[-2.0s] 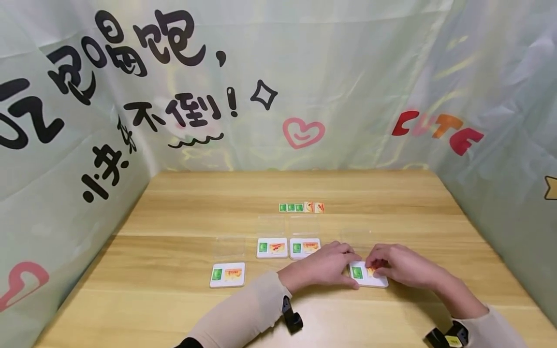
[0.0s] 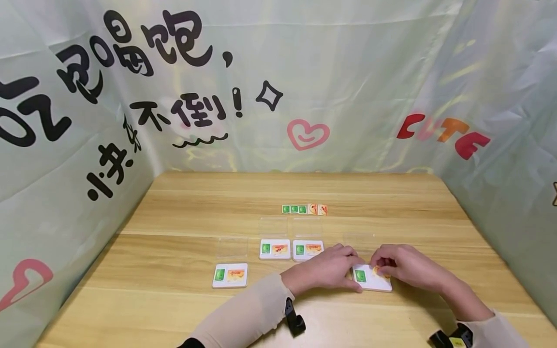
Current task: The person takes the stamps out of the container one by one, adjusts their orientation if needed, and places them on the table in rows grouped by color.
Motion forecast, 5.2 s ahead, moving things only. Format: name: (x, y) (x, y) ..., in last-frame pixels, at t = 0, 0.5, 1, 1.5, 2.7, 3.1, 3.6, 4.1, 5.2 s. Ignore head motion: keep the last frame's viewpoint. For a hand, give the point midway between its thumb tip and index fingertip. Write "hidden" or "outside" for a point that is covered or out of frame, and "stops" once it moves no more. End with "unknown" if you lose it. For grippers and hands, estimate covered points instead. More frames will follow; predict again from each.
orange and cream stamp: (379, 271) (380, 269) (380, 262) (374, 248) (356, 221) (353, 216) (346, 214) (342, 211) (334, 210)
right hand: (381, 270) (381, 269) (385, 258) (379, 245) (362, 217) (358, 211) (352, 209) (349, 207) (341, 207)

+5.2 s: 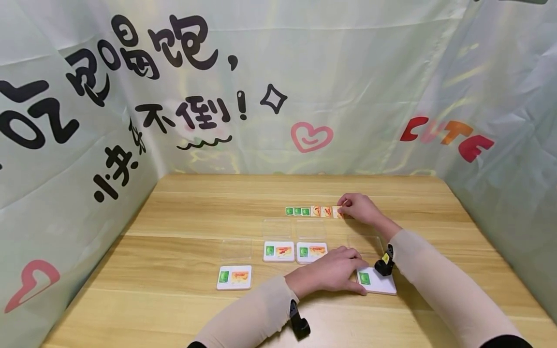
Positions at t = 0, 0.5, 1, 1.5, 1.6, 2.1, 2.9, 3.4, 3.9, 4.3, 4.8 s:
right hand: (344, 209) (342, 209) (343, 209) (349, 207) (349, 207) (353, 212) (362, 228) (369, 243) (378, 254) (382, 267) (385, 277)

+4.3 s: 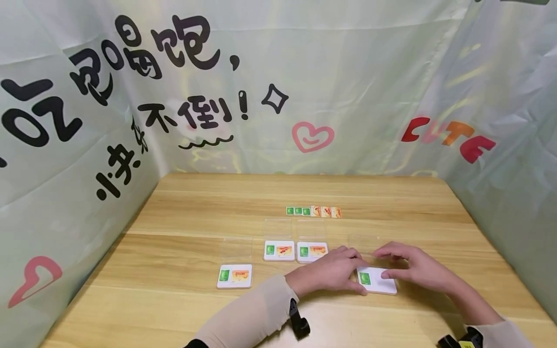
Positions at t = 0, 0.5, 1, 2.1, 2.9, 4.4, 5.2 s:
right hand: (382, 267) (385, 278) (385, 282) stops

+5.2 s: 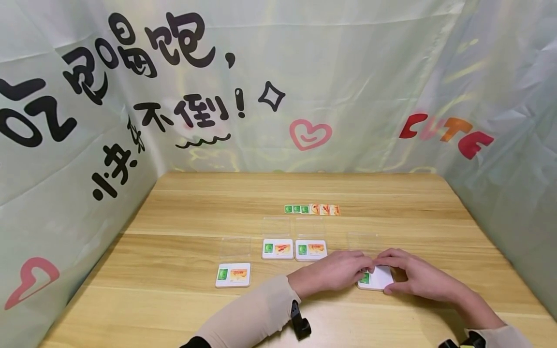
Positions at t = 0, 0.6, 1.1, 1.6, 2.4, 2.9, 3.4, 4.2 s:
green stamp: (365, 277) (363, 273) (356, 256) (350, 245) (320, 223) (299, 216) (289, 209) (281, 206)
left hand: (375, 276) (372, 269) (366, 253) (358, 241) (329, 219) (305, 213) (294, 205) (286, 201)

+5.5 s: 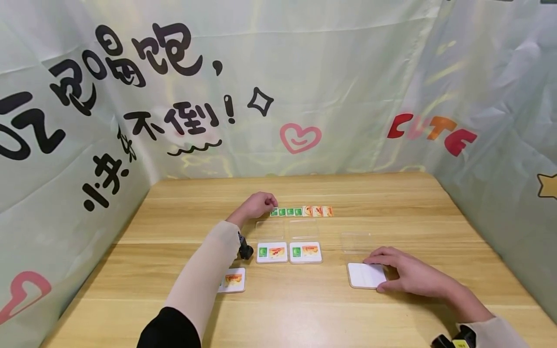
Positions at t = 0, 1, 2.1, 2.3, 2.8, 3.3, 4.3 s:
left hand: (280, 208) (279, 207) (286, 223) (289, 228) (295, 236) (299, 242) (305, 251)
right hand: (375, 279) (375, 279) (369, 271) (364, 264) (349, 248) (332, 242) (313, 242)

